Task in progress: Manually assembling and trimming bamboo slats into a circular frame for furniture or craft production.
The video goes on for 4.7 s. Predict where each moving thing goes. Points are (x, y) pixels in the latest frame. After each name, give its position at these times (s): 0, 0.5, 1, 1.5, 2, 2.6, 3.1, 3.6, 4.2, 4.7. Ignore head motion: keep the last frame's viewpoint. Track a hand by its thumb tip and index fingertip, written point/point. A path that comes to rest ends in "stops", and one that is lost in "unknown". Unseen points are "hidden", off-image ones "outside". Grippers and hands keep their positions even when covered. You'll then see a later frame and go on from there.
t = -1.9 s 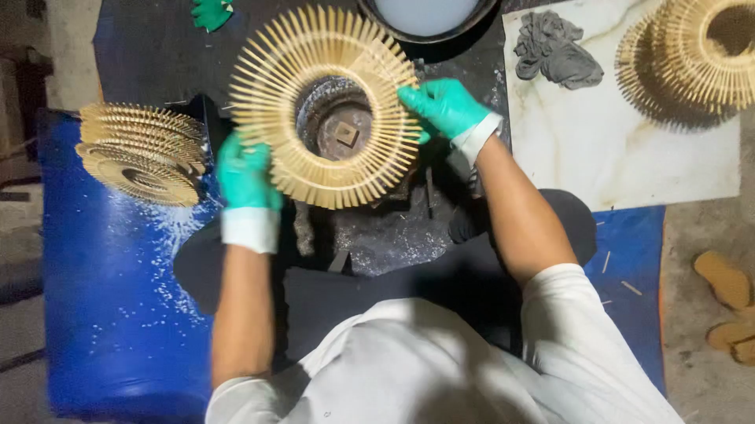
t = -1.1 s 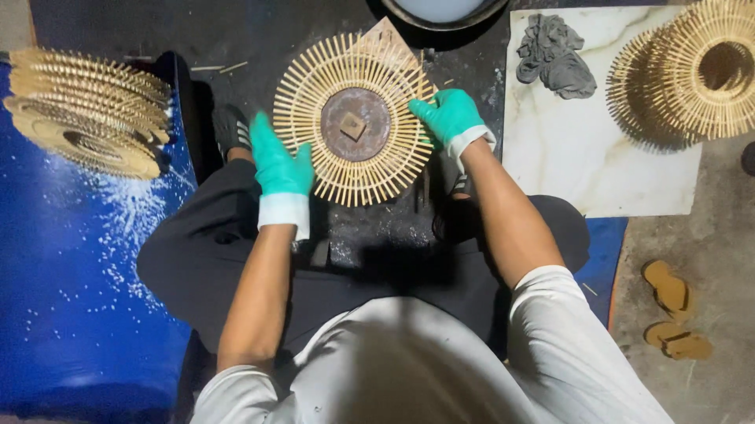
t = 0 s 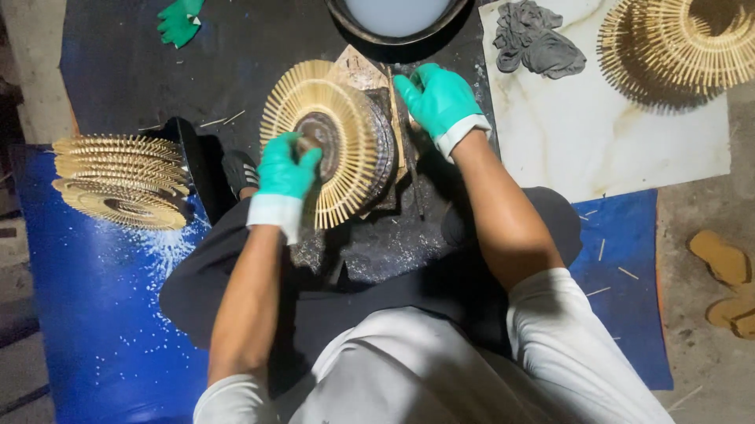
spoked bamboo ring frame: (320, 144) (299, 148) (339, 150) (348, 151) (352, 166) (368, 170) (364, 162) stops
round brown mold disc with knob: (319, 144) (288, 155) (319, 153) (331, 148) (334, 164) (338, 149) (330, 142) (325, 150) (330, 143) (339, 142)
left hand: (316, 151)/(303, 138) (150, 172)/(215, 134) (298, 169)/(272, 157) (309, 160)/(275, 135) (306, 182)/(285, 177) (355, 116)/(355, 111) (349, 114)/(342, 105) (352, 166)/(328, 109) (348, 169)/(316, 113) (344, 171)/(306, 124)
right hand: (398, 83)/(417, 87) (379, 92)/(370, 111) (399, 101)/(406, 99) (418, 136)/(426, 162) (404, 127)/(421, 137) (363, 115)/(382, 115) (366, 100)/(387, 99) (371, 118)/(391, 121) (390, 102)/(414, 110) (402, 78)/(422, 90)

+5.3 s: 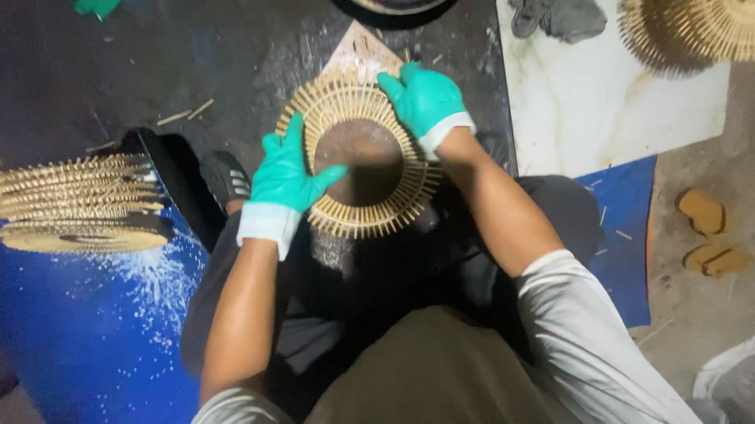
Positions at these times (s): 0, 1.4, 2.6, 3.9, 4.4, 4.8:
spoked bamboo ring frame: (359, 155) (345, 144) (331, 131) (346, 154) (350, 149) (340, 142)
round brown mold disc with knob: (357, 163) (345, 147) (330, 134) (347, 159) (350, 156) (342, 149)
left hand: (338, 174)/(289, 115) (328, 166)/(267, 122) (255, 158)/(262, 162) (343, 174)/(277, 116) (334, 167)/(275, 119) (337, 170)/(273, 113)
right hand: (379, 82)/(405, 82) (404, 55)/(420, 58) (440, 30)/(461, 40) (367, 100)/(397, 96) (405, 54)/(421, 61) (385, 102)/(411, 105)

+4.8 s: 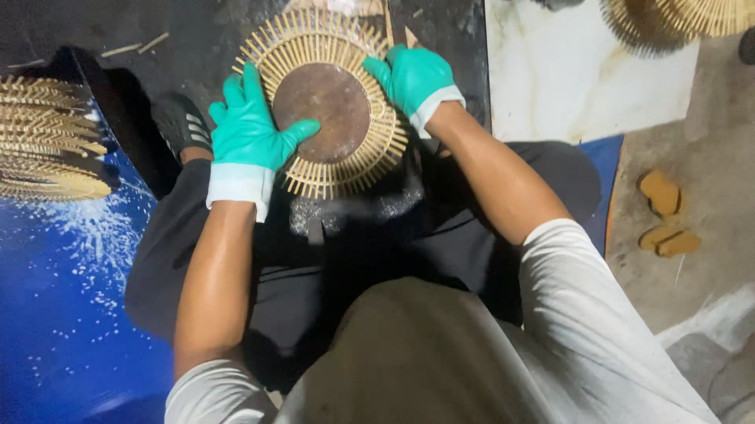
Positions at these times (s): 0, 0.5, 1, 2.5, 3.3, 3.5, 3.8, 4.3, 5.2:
spoked bamboo ring frame: (320, 105) (326, 111) (317, 100) (304, 122) (296, 97) (291, 95) (296, 91) stops
round brown mold disc with knob: (321, 112) (325, 116) (319, 103) (305, 125) (303, 98) (297, 95) (302, 91) (305, 90) (306, 85)
long dark metal knife: (409, 105) (409, 105) hidden (396, 99) (428, 91) (477, 163) (491, 184) (440, 185) (438, 178)
left hand: (315, 133)/(246, 65) (300, 125)/(227, 74) (272, 101)/(205, 83) (309, 135)/(295, 116) (336, 135)/(278, 69) (342, 122)/(284, 57) (348, 119)/(303, 42) (348, 134)/(325, 42) (347, 123)/(338, 49)
right hand: (368, 64)/(396, 71) (413, 48)/(434, 62) (392, 107)/(408, 106) (385, 104)/(403, 100) (428, 70)/(417, 94) (481, 108)/(452, 98) (502, 144)/(479, 125) (441, 147)/(425, 149) (439, 145)/(422, 149)

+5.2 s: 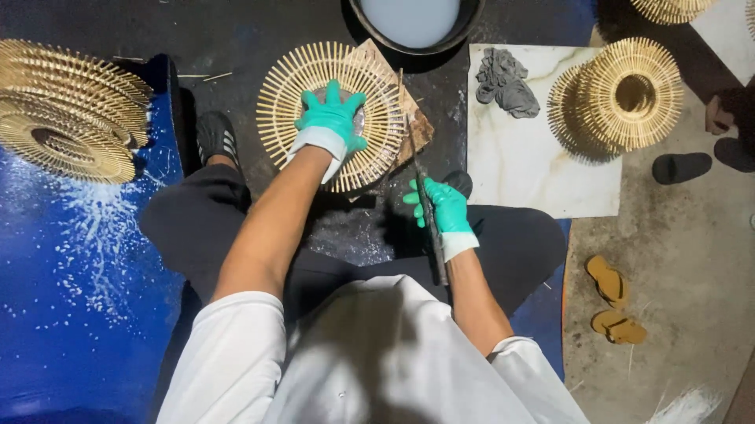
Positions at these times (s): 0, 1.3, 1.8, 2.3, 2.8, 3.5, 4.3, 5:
spoked bamboo ring frame: (332, 115) (337, 113) (340, 107) (345, 107) (348, 106) (340, 100) (343, 102) (348, 105)
round brown mold disc with knob: (336, 115) (340, 113) (346, 107) (349, 108) (349, 108) (342, 102) (344, 104) (350, 106)
long dark metal knife: (426, 200) (427, 198) (431, 199) (421, 165) (399, 192) (420, 201) (432, 198) (445, 191)
left hand: (361, 149)/(365, 98) (363, 152)/(359, 85) (358, 147)/(336, 83) (362, 146)/(343, 90) (357, 146)/(345, 91) (351, 140)/(335, 84) (349, 134)/(342, 85) (340, 141)/(353, 88)
right hand: (427, 181)/(413, 186) (435, 177)/(418, 182) (436, 173)/(418, 178) (416, 134)/(419, 143) (399, 118)/(408, 110) (430, 172)/(414, 172) (434, 162)/(416, 170) (445, 154)/(425, 165)

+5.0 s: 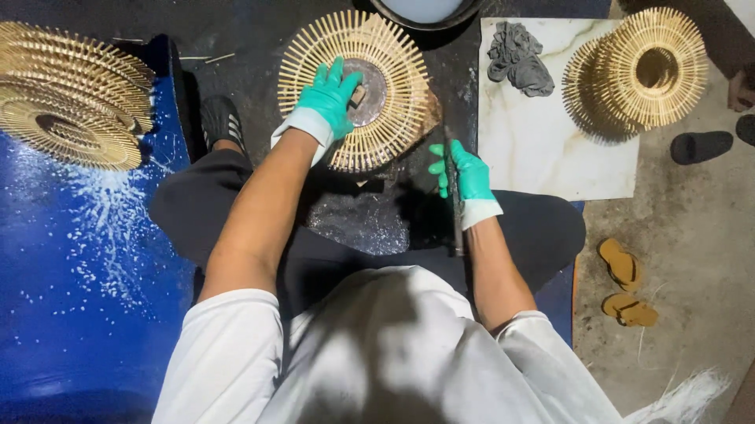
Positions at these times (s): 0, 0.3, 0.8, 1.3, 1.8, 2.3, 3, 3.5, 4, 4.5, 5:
long dark metal knife: (452, 179) (454, 174) (457, 180) (452, 174) (451, 173) (429, 176) (434, 173) (435, 176) (445, 192) (448, 182) (451, 191)
left hand: (345, 128)/(358, 73) (342, 121)/(362, 74) (333, 130)/(369, 92) (321, 117)/(368, 98) (317, 116)/(368, 99) (361, 118)/(349, 65) (367, 112)/(357, 72) (383, 115)/(346, 55) (371, 130)/(362, 62) (384, 130)/(378, 69) (380, 139)/(380, 78)
right hand: (452, 141)/(431, 153) (455, 142)/(434, 155) (455, 144)/(434, 157) (453, 144)/(432, 157) (453, 140)/(431, 153) (434, 146)/(412, 156) (440, 146)/(416, 155) (450, 150)/(425, 158) (453, 152)/(428, 161) stops

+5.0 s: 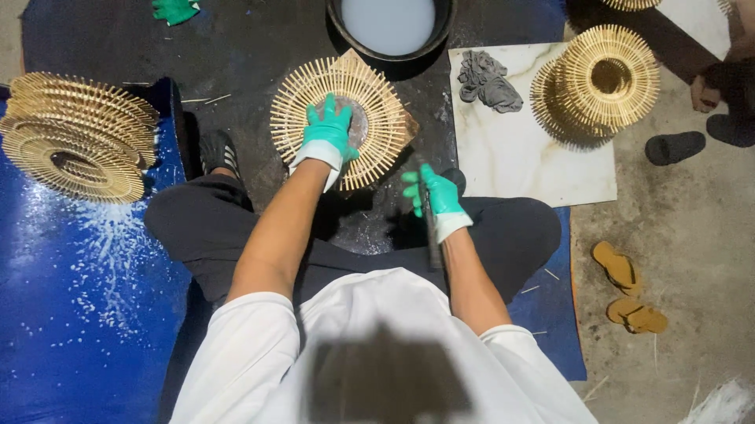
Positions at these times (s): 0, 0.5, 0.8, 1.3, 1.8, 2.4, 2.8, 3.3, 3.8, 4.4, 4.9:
spoked bamboo ring frame: (337, 122) (338, 123) (338, 114) (338, 112) (332, 120) (332, 122) (328, 123) (328, 124) (324, 124) stops
round brown mold disc with knob: (341, 124) (340, 125) (342, 115) (342, 113) (337, 121) (335, 121) (332, 122) (332, 125) (327, 125) stops
long dark metal knife: (427, 203) (428, 199) (419, 202) (415, 197) (416, 204) (419, 202) (415, 192) (417, 199) (418, 198) (417, 196) (416, 191)
left hand: (355, 160)/(350, 107) (350, 161)/(354, 111) (367, 142)/(346, 95) (363, 144)/(349, 95) (349, 148)/(319, 102) (347, 149)/(317, 103) (348, 146)/(315, 102) (343, 153)/(322, 104) (344, 150)/(321, 102) (333, 157)/(329, 107) (340, 149)/(333, 106)

